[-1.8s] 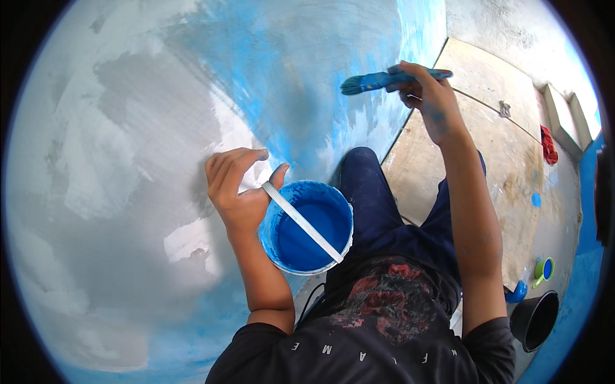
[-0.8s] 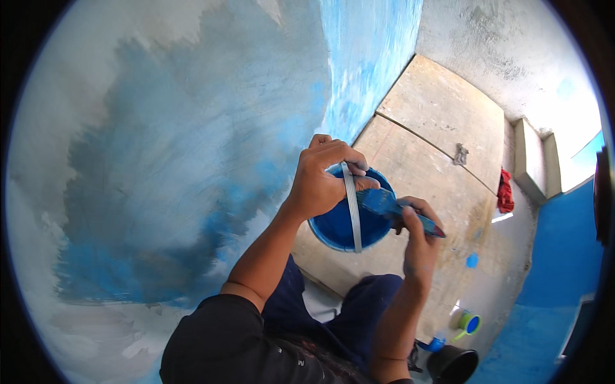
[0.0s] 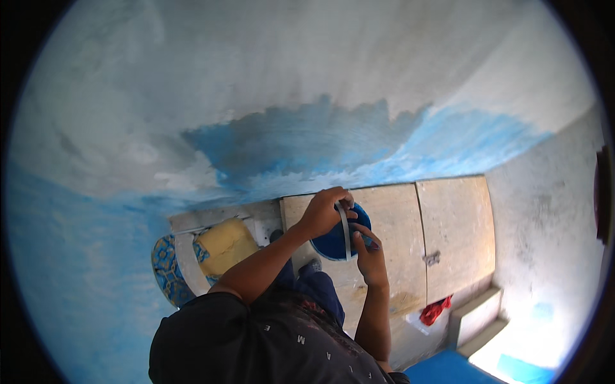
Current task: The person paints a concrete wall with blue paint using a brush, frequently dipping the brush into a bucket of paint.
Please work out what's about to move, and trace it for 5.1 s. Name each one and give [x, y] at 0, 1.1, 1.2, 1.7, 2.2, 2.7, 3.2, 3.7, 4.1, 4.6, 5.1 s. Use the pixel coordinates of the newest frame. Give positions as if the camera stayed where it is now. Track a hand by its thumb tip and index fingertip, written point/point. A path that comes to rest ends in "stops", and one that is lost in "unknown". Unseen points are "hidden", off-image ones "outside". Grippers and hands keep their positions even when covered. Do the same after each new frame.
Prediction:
white bucket of blue paint: [340, 231] [223, 265] [221, 268] [193, 281] [205, 242] [201, 227] [203, 224] [215, 186] [213, 169] [214, 187] [217, 223]
blue paintbrush: [365, 241] [232, 257] [228, 259] [200, 270] [208, 232] [204, 216] [207, 212] [227, 183] [242, 166] [242, 199] [246, 232]
metal chair with yellow and blue patterned upholstery: [209, 257] [209, 257] [209, 257] [211, 260] [217, 263] [225, 266] [218, 262] [218, 262] [218, 262] hidden hidden
left hand: [349, 214]/[350, 205] [194, 284]/[176, 276] [189, 290]/[170, 282] [196, 290]/[195, 294] [208, 289]/[209, 296] [222, 290]/[225, 296] [202, 252]/[203, 254] [216, 182]/[221, 180] [216, 163]/[224, 162] [209, 181]/[223, 180] [216, 214]/[232, 210]
right hand: [355, 231]/[350, 227] [222, 257]/[228, 262] [219, 259]/[224, 262] [195, 272]/[198, 272] [204, 234]/[206, 236] [202, 221]/[204, 222] [204, 217]/[206, 218] [224, 185]/[226, 185] [248, 160]/[247, 161] [254, 201]/[244, 196] [243, 231]/[246, 224]

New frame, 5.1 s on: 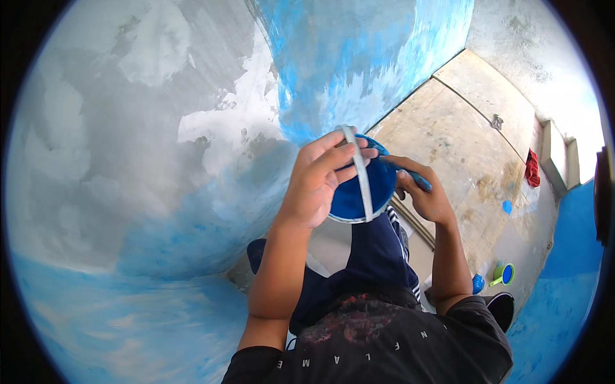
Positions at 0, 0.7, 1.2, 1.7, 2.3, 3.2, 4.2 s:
white bucket of blue paint: [353, 180] [405, 245] [395, 236] [399, 230] [397, 230] [367, 239] [210, 166]
blue paintbrush: [401, 171] [429, 233] [413, 228] [411, 219] [409, 213] [414, 204] [325, 11]
left hand: [347, 143]/[360, 132] [382, 237]/[382, 213] [368, 247]/[362, 227] [379, 242]/[370, 220] [378, 239]/[369, 217] [360, 204]/[355, 202] [147, 53]/[150, 44]
right hand: [398, 170]/[384, 164] [434, 235]/[423, 235] [397, 230]/[410, 224] [407, 225]/[412, 216] [412, 223]/[411, 210] [432, 198]/[429, 189] [360, 2]/[347, 5]

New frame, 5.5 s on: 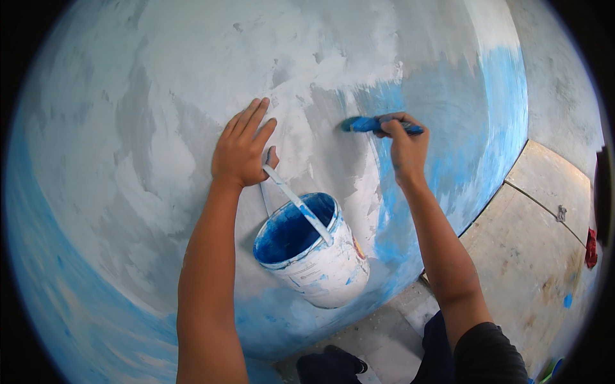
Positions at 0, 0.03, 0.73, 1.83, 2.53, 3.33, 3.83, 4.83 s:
blue paintbrush: [381, 126] [382, 120] [386, 133] [353, 121] [328, 133] [337, 141] [366, 170] [379, 162]
left hand: [267, 146]/[271, 121] [267, 146]/[271, 121] [271, 145]/[271, 127] [272, 145]/[274, 128] [270, 144]/[268, 125] [270, 147]/[267, 130] [269, 147]/[265, 132] [266, 148]/[262, 134]
right hand: [384, 120]/[378, 114] [386, 116]/[379, 110] [388, 120]/[384, 118] [353, 119]/[346, 117] [322, 139]/[318, 134] [338, 143]/[336, 138] [369, 162]/[360, 160] [381, 152]/[377, 153]

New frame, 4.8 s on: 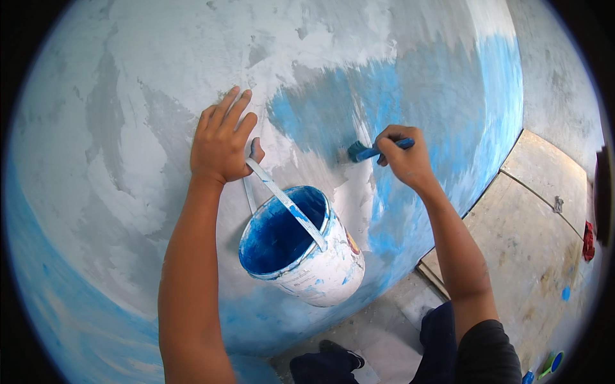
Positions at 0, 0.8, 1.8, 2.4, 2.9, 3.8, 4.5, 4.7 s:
white bucket of blue paint: [304, 247] [308, 244] [306, 245] [306, 244] [306, 244] [306, 246] [328, 280] [345, 298]
blue paintbrush: [379, 149] [390, 177] [380, 180] [373, 128] [392, 205] [387, 179] [444, 254] [453, 289]
left hand: [251, 136]/[246, 120] [252, 134]/[245, 118] [247, 132]/[243, 113] [250, 131]/[244, 114] [249, 132]/[245, 116] [247, 131]/[240, 112] [292, 197]/[288, 183] [334, 229]/[331, 222]
right hand: [381, 138]/[376, 139] [388, 175]/[387, 174] [386, 188]/[382, 186] [373, 135]/[367, 132] [396, 198]/[390, 205] [391, 184]/[385, 175] [449, 256]/[436, 250] [466, 294]/[453, 290]

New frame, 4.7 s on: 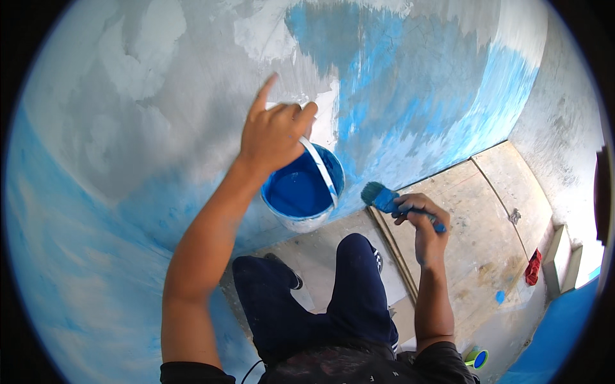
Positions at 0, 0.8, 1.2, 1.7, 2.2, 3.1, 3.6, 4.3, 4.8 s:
white bucket of blue paint: [303, 187] [377, 285] [371, 277] [380, 277] [377, 279] [374, 281] [364, 287] [364, 286] [345, 242]
blue paintbrush: [403, 206] [411, 267] [387, 264] [400, 261] [396, 260] [407, 258] [411, 259] [413, 229] [390, 133]
left hand: [308, 120]/[306, 113] [413, 245]/[403, 236] [381, 237]/[368, 235] [360, 260]/[358, 255] [338, 282]/[334, 267] [352, 322]/[363, 274] [383, 309]/[362, 257] [354, 271]/[328, 279] [335, 227]/[317, 247]
right hand: [414, 215]/[403, 208] [399, 270]/[398, 257] [386, 270]/[385, 258] [399, 266]/[399, 255] [397, 265]/[396, 255] [409, 264]/[412, 258] [403, 259]/[408, 253] [445, 220]/[441, 222] [410, 142]/[410, 133]

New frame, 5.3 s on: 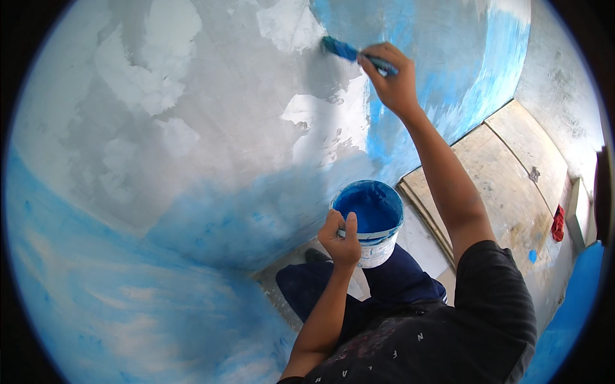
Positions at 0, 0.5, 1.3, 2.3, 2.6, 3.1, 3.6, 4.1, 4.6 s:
white bucket of blue paint: [367, 221] [387, 216] [400, 212] [395, 214] [392, 213] [390, 214] stops
blue paintbrush: [358, 57] [361, 85] [366, 74] [375, 124] [381, 104] [382, 103] [367, 86] [348, 75] [350, 99]
left hand: [354, 214]/[345, 233] [373, 217]/[362, 232] [388, 211]/[377, 225] [380, 217]/[370, 228] [377, 219]/[367, 230] [372, 224]/[364, 232] [367, 223]/[359, 232] [374, 220]/[367, 233] [376, 220]/[370, 232]
right hand: [361, 59]/[362, 53] [365, 81]/[364, 79] [374, 90]/[368, 80] [382, 129]/[377, 122] [387, 119]/[383, 110] [386, 121]/[383, 113] [375, 95]/[370, 85] [357, 72]/[348, 66] [360, 97]/[351, 92]

